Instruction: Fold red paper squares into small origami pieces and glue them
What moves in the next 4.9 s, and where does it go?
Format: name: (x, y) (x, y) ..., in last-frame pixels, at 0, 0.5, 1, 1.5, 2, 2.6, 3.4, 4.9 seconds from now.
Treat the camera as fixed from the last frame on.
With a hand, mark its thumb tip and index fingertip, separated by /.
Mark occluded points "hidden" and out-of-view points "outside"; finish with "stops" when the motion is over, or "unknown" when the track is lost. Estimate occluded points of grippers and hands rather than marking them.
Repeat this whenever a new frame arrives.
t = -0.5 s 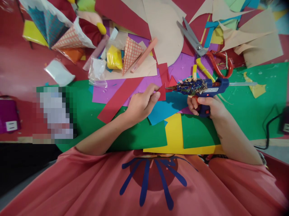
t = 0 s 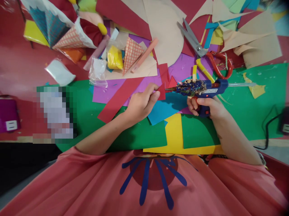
blue hot glue gun: (203, 89) (202, 90) (202, 90) (202, 91) (202, 91) (201, 92) (202, 92) (249, 100)
folded red origami piece: (162, 93) (161, 92) (161, 91) (160, 91) (160, 90) (159, 89) (159, 88) (153, 87)
left hand: (160, 91)/(158, 95) (160, 90)/(158, 93) (158, 89)/(157, 93) (157, 89)/(156, 92) (157, 88)/(156, 92) (156, 87)/(155, 90) (156, 87)/(155, 91) (153, 80)/(146, 90)

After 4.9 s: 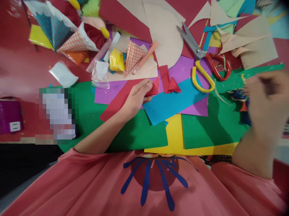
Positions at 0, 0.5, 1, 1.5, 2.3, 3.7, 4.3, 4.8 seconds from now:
folded red origami piece: (154, 88) (158, 90) (161, 93) (163, 97) (165, 100) stops
folded red origami piece: (173, 86) (169, 86) (178, 90) (177, 96) (173, 100) stops
left hand: (154, 81)/(148, 91) (157, 86)/(151, 94) (158, 90)/(155, 97) (160, 95)/(157, 100) (162, 98)/(159, 103) stops

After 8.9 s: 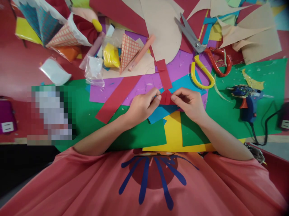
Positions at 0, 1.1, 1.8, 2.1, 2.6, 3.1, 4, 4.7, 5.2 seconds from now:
folded red origami piece: (163, 98) (165, 91) (168, 93) (168, 93) (167, 95) (162, 98) (160, 102) (172, 96) (163, 93)
folded red origami piece: (169, 98) (177, 86) (180, 87) (180, 87) (180, 89) (176, 94) (174, 103) (185, 101) (171, 105)
left hand: (160, 97)/(156, 102) (161, 94)/(160, 91) (163, 96)/(164, 89) (163, 97)/(164, 90) (160, 99)/(165, 90) (161, 100)/(166, 90) (162, 100)/(166, 89) (168, 108)/(166, 99) (162, 102)/(164, 101)
right hand: (169, 96)/(173, 102) (177, 91)/(183, 76) (185, 84)/(184, 85) (181, 88)/(186, 86) (177, 90)/(183, 77) (172, 96)/(180, 87) (168, 102)/(174, 103) (180, 96)/(184, 100) (171, 103)/(168, 105)

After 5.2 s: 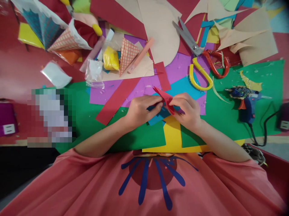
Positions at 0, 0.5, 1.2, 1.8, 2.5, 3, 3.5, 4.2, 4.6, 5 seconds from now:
folded red origami piece: (161, 95) (161, 94) (161, 99) (162, 101) (163, 101) (163, 101) (162, 103) (161, 106) (161, 105) (163, 103)
left hand: (161, 103)/(163, 103) (156, 98)/(162, 101) (157, 98)/(162, 100) (159, 101)/(164, 102) (160, 102)/(163, 104) (160, 102)/(163, 104) (159, 100)/(160, 102) (162, 105)/(162, 107) (163, 105)/(162, 108) (167, 100)/(161, 100)
right hand: (169, 105)/(167, 107) (164, 111)/(165, 106) (166, 113)/(167, 107) (172, 102)/(171, 100) (169, 105)/(162, 92) (167, 107)/(162, 92) (168, 105)/(168, 103) (166, 106)/(167, 108) (165, 105)/(166, 108) (168, 103)/(171, 103)

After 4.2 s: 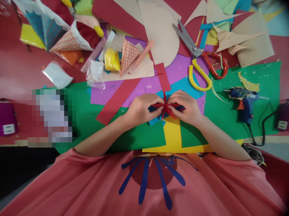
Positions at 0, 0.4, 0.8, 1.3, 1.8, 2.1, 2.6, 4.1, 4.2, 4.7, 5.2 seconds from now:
folded red origami piece: (162, 106) (161, 106) (163, 103) (160, 99) (159, 96) (159, 94) (163, 98) (162, 104) stops
folded red origami piece: (170, 108) (171, 108) (172, 105) (172, 100) (171, 96) (172, 95) (175, 97) (168, 103) stops
left hand: (162, 105)/(162, 107) (163, 105)/(163, 108) (167, 100)/(161, 101) (167, 104)/(160, 105) (167, 98)/(160, 104) (167, 100)/(162, 100) (159, 99)/(162, 97) (164, 103)/(163, 105) (164, 104)/(163, 106) (163, 104)/(162, 107) (163, 104)/(161, 105)
right hand: (166, 106)/(167, 108) (165, 105)/(166, 108) (168, 103)/(171, 104) (166, 100)/(171, 100) (162, 100)/(166, 103) (163, 100)/(165, 101) (168, 96)/(167, 95) (165, 103)/(166, 106) stops

